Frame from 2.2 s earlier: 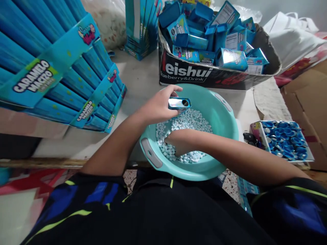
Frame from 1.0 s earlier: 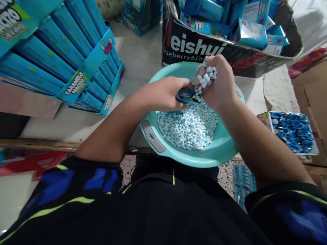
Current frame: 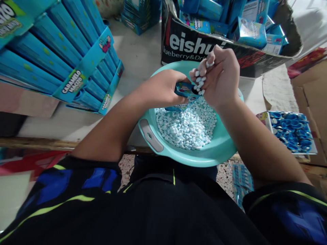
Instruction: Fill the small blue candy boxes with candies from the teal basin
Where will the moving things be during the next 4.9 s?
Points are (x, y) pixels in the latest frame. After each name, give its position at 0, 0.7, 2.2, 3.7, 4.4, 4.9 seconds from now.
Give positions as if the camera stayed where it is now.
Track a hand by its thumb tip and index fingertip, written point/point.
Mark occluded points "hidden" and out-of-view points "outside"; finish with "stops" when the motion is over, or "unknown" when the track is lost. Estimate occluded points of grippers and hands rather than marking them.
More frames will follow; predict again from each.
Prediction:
small blue candy box: (185, 91) (186, 85) (183, 78) (179, 59) (180, 64) (182, 67)
left hand: (188, 102)/(192, 92) (187, 97)/(193, 85) (184, 88)/(189, 73) (183, 71)/(183, 46) (187, 75)/(186, 49) (186, 75)/(189, 54)
right hand: (226, 22)/(211, 66) (227, 22)/(213, 67) (188, 63)/(193, 72) (164, 112)/(177, 98) (184, 148)/(162, 129) (189, 150)/(169, 143)

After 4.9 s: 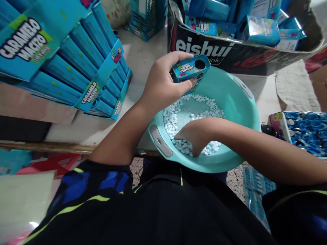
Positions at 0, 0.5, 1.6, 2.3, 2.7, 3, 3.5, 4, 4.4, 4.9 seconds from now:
small blue candy box: (191, 71) (191, 71) (188, 72) (188, 78) (196, 96) (198, 100) (196, 93) (195, 93) (194, 90) (194, 94)
handful of pale blue candies: hidden hidden hidden (191, 114) (226, 74) (226, 73) (217, 76) (216, 81) (213, 80) (210, 83)
left hand: (194, 80)/(197, 58) (196, 82)/(197, 60) (192, 80)/(192, 59) (189, 89)/(192, 72) (196, 105)/(202, 92) (197, 109)/(204, 96) (197, 104)/(205, 92) (197, 102)/(202, 89) (199, 100)/(204, 85) (199, 106)/(204, 91)
right hand: (197, 153)/(177, 146) (191, 140)/(178, 136) (188, 149)/(169, 133) (194, 123)/(189, 121) (212, 63)/(220, 58) (213, 63)/(222, 53) (192, 74)/(195, 71) (193, 69)/(194, 61) (182, 70)/(190, 67) (211, 57)/(203, 64)

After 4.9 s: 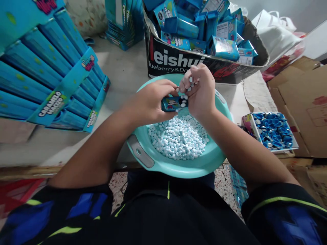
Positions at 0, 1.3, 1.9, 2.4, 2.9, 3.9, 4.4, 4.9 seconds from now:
small blue candy box: (173, 103) (174, 99) (171, 89) (171, 90) (166, 90) (167, 91) (167, 98) (166, 95)
handful of pale blue candies: (186, 93) (190, 86) hidden hidden hidden hidden hidden hidden
left hand: (178, 114)/(182, 100) (174, 108)/(173, 97) (173, 96)/(163, 88) (173, 93)/(165, 83) (171, 98)/(171, 88) (167, 99)/(163, 91) (165, 104)/(159, 96) (168, 104)/(157, 95)
right hand: (184, 71)/(178, 76) (199, 50)/(198, 83) (185, 59)/(178, 67) (187, 67)/(184, 65) (179, 157)/(187, 132) (190, 154)/(167, 144) (186, 152)/(156, 146) (177, 144)/(158, 144)

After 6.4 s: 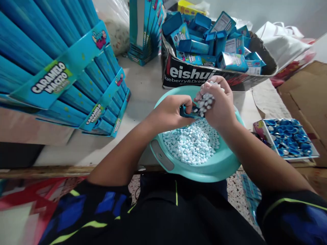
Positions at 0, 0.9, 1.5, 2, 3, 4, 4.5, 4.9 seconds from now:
small blue candy box: (190, 111) (188, 108) (186, 99) (186, 99) (187, 101) (189, 106) (188, 101) (196, 91)
handful of pale blue candies: (205, 103) (205, 101) (193, 93) (191, 95) hidden hidden hidden hidden
left hand: (194, 121)/(187, 116) (198, 115)/(188, 110) (193, 107)/(197, 95) (190, 104)/(195, 87) (189, 104)/(196, 100) (196, 110)/(200, 103) (195, 95)/(190, 81) (186, 85)/(183, 81)
right hand: (204, 83)/(201, 82) (218, 78)/(201, 82) (197, 91)/(194, 88) (205, 91)/(200, 93) (202, 92)/(197, 95) (197, 93)/(196, 98) (197, 98)/(193, 85) (205, 89)/(206, 78)

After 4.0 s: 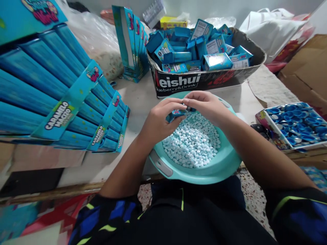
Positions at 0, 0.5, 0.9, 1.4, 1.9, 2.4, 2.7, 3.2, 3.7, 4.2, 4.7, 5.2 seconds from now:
small blue candy box: (180, 113) (177, 109) (184, 97) (275, 107) (256, 116) stops
left hand: (184, 116)/(185, 110) (177, 105)/(171, 93) (169, 96)/(169, 92) (182, 119)/(180, 118) (185, 142)/(186, 130) (185, 143)/(181, 140) (184, 145)/(180, 142) (191, 141)/(184, 139) (208, 124)/(203, 123) (265, 111)/(259, 109) (294, 113)/(287, 115) (298, 113)/(290, 114)
right hand: (180, 101)/(183, 105) (180, 107)/(176, 94) (188, 96)/(188, 85) (284, 106)/(292, 98) (317, 130)/(289, 121) (302, 135)/(280, 133) (296, 132)/(277, 132) (290, 131)/(275, 133) (292, 132)/(276, 134) (289, 133)/(275, 134) (286, 132)/(274, 133) (288, 133)/(282, 130)

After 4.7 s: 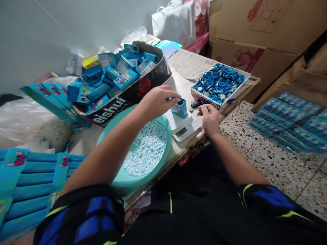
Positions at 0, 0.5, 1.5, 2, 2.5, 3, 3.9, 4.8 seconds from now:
small blue candy box: (179, 108) (179, 108) (179, 108) (179, 108) (183, 112) (118, 129) outside outside
left hand: (179, 99)/(183, 99) (178, 98)/(182, 99) (159, 122)/(157, 111) (159, 147)/(161, 138) (128, 140)/(132, 131) outside outside outside
right hand: (202, 106)/(198, 110) (202, 106)/(200, 105) (203, 108)/(202, 106) (203, 109)/(201, 106) (175, 124)/(176, 104) unknown

